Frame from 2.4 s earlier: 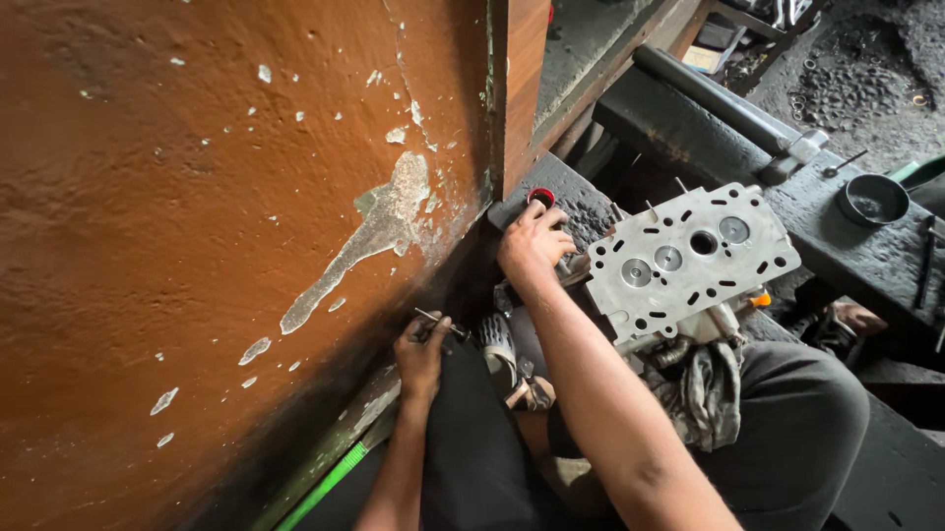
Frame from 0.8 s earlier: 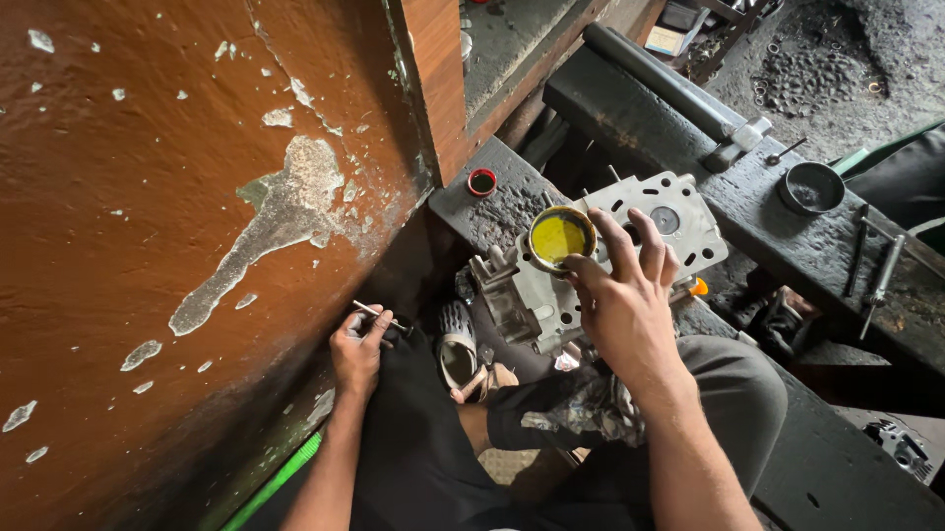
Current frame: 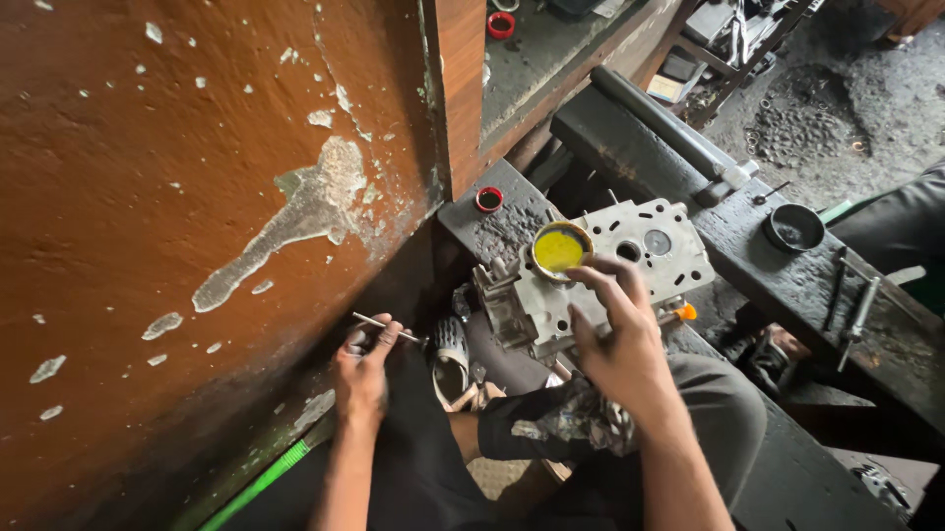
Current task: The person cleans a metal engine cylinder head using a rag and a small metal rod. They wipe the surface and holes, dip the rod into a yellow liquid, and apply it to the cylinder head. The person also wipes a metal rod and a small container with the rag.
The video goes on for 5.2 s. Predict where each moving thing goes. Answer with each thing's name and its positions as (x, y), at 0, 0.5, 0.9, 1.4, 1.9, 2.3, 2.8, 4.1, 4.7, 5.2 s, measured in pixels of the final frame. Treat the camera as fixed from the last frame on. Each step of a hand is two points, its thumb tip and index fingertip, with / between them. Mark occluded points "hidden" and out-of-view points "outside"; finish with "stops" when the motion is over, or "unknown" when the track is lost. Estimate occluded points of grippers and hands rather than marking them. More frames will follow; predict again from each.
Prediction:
metal engine valve: (390, 329) (510, 415) (518, 442) (511, 469) (522, 465) (521, 463) (522, 464) (525, 449) (522, 446) (516, 442)
left hand: (394, 326)/(390, 317) (522, 424)/(521, 394) (525, 476)/(529, 444) (513, 469)/(514, 467) (527, 461)/(534, 460) (521, 463)/(531, 460) (522, 457)/(532, 459) (540, 459)/(533, 446) (536, 455)/(517, 448) (533, 445)/(511, 440)
right hand: (576, 316)/(573, 276) (543, 524)/(591, 408) outside/(508, 455) outside/(533, 471) (558, 506)/(604, 440) (554, 496)/(583, 428) (537, 488)/(522, 440) (552, 484)/(561, 464) (549, 471)/(572, 447) (545, 473)/(574, 443)

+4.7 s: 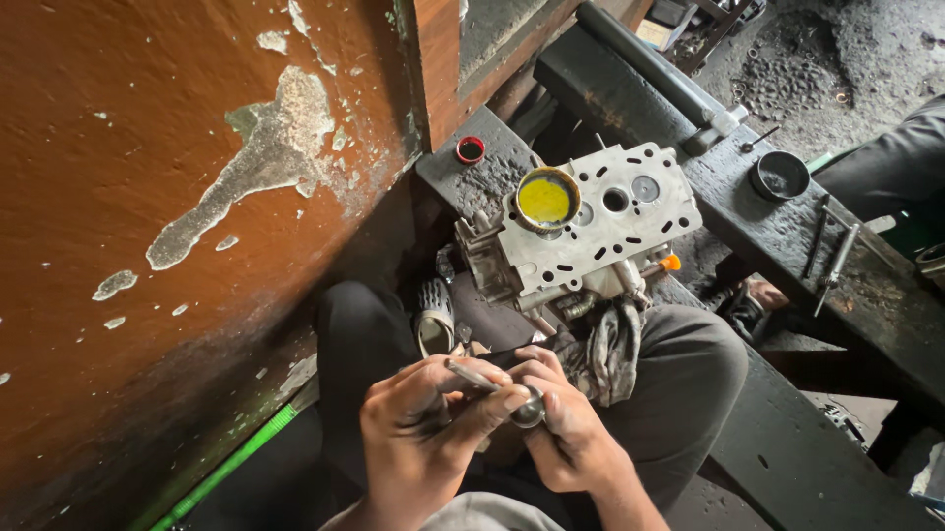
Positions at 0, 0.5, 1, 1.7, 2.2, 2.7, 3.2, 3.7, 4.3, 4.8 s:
metal engine valve: (495, 388) (489, 386) (485, 379) (457, 372) (286, 378) (286, 400) (297, 396) (277, 380) (373, 338) (421, 354)
left hand: (510, 397)/(489, 390) (507, 388)/(484, 384) (506, 377)/(485, 380) (477, 366)/(454, 373) (309, 367)/(291, 371) (307, 393)/(291, 396) (317, 390)/(300, 391) (298, 373)/(285, 375) (393, 348)/(381, 331) (440, 359)/(439, 346)
right hand: (525, 416)/(546, 386) (521, 419)/(549, 383) (516, 416)/(500, 402) (507, 421)/(490, 392) (395, 215)/(447, 154) (417, 157)/(480, 141) (418, 159)/(481, 144) (399, 179)/(449, 118) (495, 443)/(469, 337) (533, 446)/(500, 352)

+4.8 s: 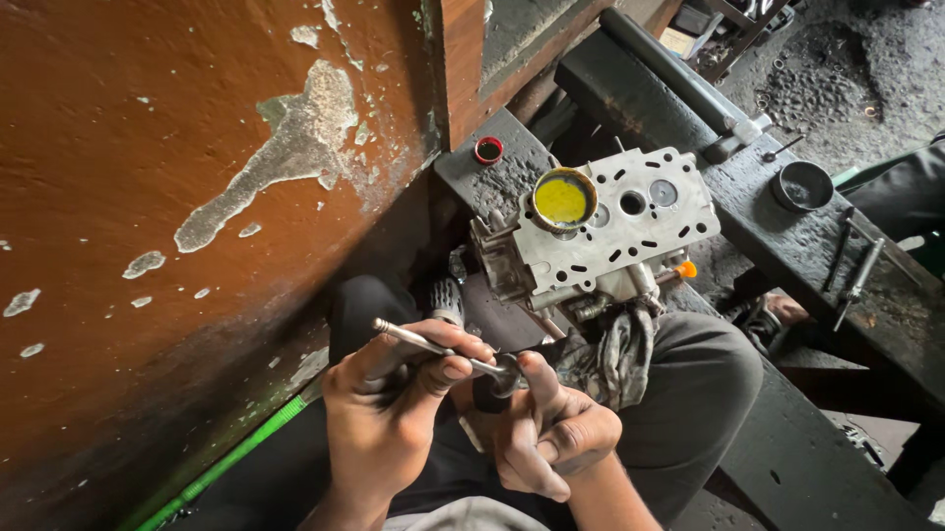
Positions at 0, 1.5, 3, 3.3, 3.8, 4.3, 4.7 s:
metal engine valve: (446, 351) (438, 345) (415, 321) (429, 324) (438, 317) (440, 330) (456, 355)
left hand: (465, 357)/(464, 345) (447, 351)/(444, 337) (421, 330)/(420, 311) (437, 328)/(438, 310) (447, 326)/(446, 308) (448, 337)/(449, 319) (460, 354)/(466, 349)
right hand: (553, 451)/(525, 353) (548, 438)/(489, 367) (720, 362)/(722, 327) (718, 373)/(726, 357) (716, 377)/(726, 357) (730, 368)/(728, 361) (733, 378)/(740, 361)

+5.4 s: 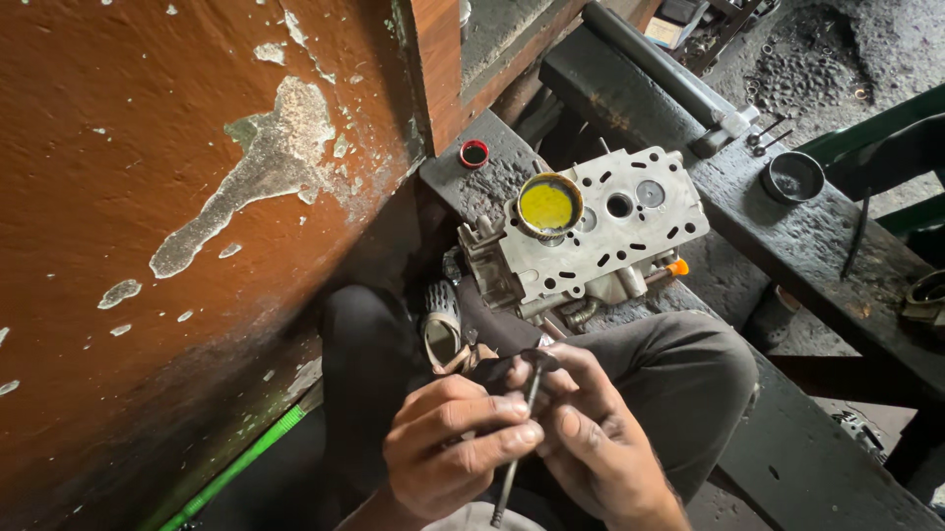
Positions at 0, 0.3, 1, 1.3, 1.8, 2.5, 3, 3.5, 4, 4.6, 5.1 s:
metal engine valve: (521, 425) (610, 335) (651, 192) (645, 193) (638, 198) (639, 197) (639, 197) (641, 198) (629, 194) (625, 200) (623, 203)
left hand: (531, 434)/(530, 428) (524, 408)/(508, 406) (423, 313)/(422, 305) (443, 315)/(439, 310) (441, 314)/(440, 306) (441, 315)/(440, 307) (442, 317)/(435, 300) (453, 321)/(446, 302) (453, 321)/(447, 303) (453, 320)/(446, 302) (438, 286)/(420, 263)
right hand: (574, 419)/(549, 353) (620, 343)/(652, 310) (656, 197)/(678, 175) (642, 199)/(658, 177) (638, 206)/(651, 185) (640, 207)/(653, 182) (641, 208)/(654, 187) (644, 205)/(658, 185) (633, 200)/(644, 177) (634, 199)/(650, 182) (638, 199)/(671, 173)

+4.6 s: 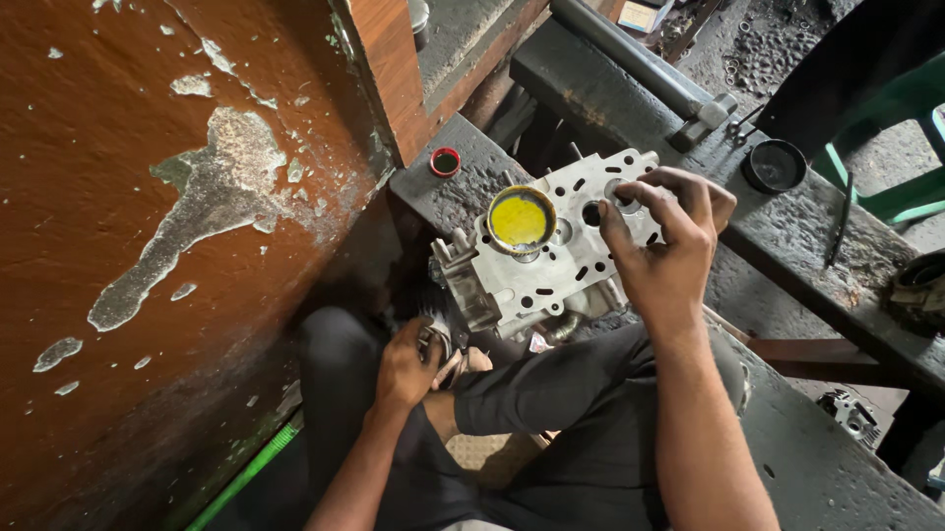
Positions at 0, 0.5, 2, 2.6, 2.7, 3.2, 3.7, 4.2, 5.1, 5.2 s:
dirty gray rag: hidden hidden (762, 390) (762, 390) (762, 390) (726, 423) (688, 456) (648, 491) (419, 465) (418, 456)
left hand: (435, 339)/(428, 320) (410, 311)/(389, 289) (617, 282)/(623, 151) (495, 309)/(453, 203) (474, 318)/(435, 214) (329, 318)/(423, 285) (363, 357)/(441, 313) outside/(562, 435) (393, 433)/(394, 442) (377, 430)/(383, 425)
right hand: (606, 210)/(621, 192) (609, 212)/(641, 183) (612, 221)/(658, 169) (598, 239)/(631, 169) (619, 240)/(650, 157) (756, 253)/(759, 215) (738, 399)/(742, 384) (720, 528)/(720, 499) (504, 430)/(504, 413) (513, 424)/(511, 409)

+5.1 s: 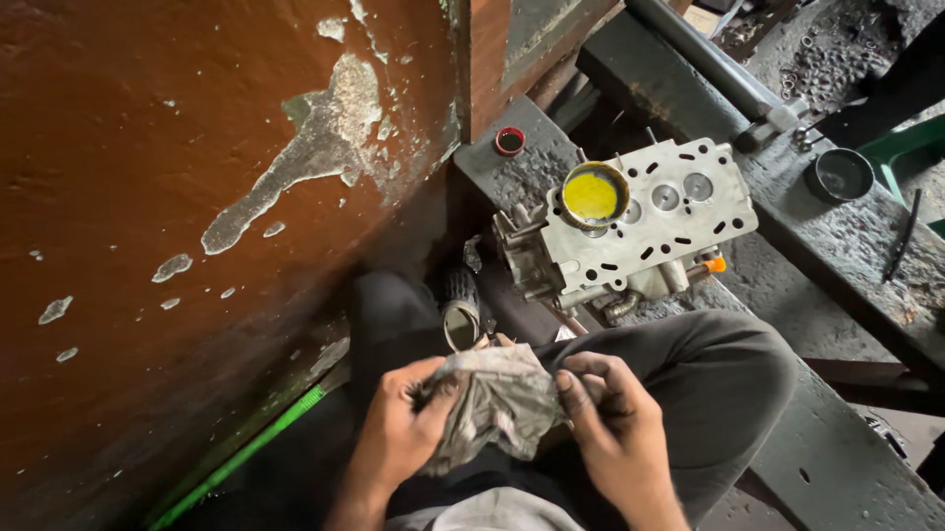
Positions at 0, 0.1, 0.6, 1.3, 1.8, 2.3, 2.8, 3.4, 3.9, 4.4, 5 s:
dirty gray rag: (495, 401) (496, 391) (494, 393) (486, 402) (506, 400) (496, 402) (581, 386) (656, 322) (654, 320) (652, 331) (646, 337)
left hand: (466, 373)/(461, 383) (455, 365)/(455, 364) (498, 381)/(486, 375) (464, 365)/(473, 342) (493, 373)/(486, 346) (487, 370)/(475, 320) (560, 364)/(538, 343) (626, 393)/(610, 351) (617, 374)/(599, 357) (601, 389)/(591, 373) (595, 397)/(583, 376)
right hand: (564, 386)/(564, 371) (573, 380)/(571, 367) (538, 423)/(531, 368) (526, 406)/(505, 372) (546, 384)/(530, 384) (519, 394)/(501, 386) (626, 400)/(581, 372) (684, 253)/(671, 206) (698, 254)/(666, 223) (697, 233)/(673, 204) (694, 218)/(678, 199)

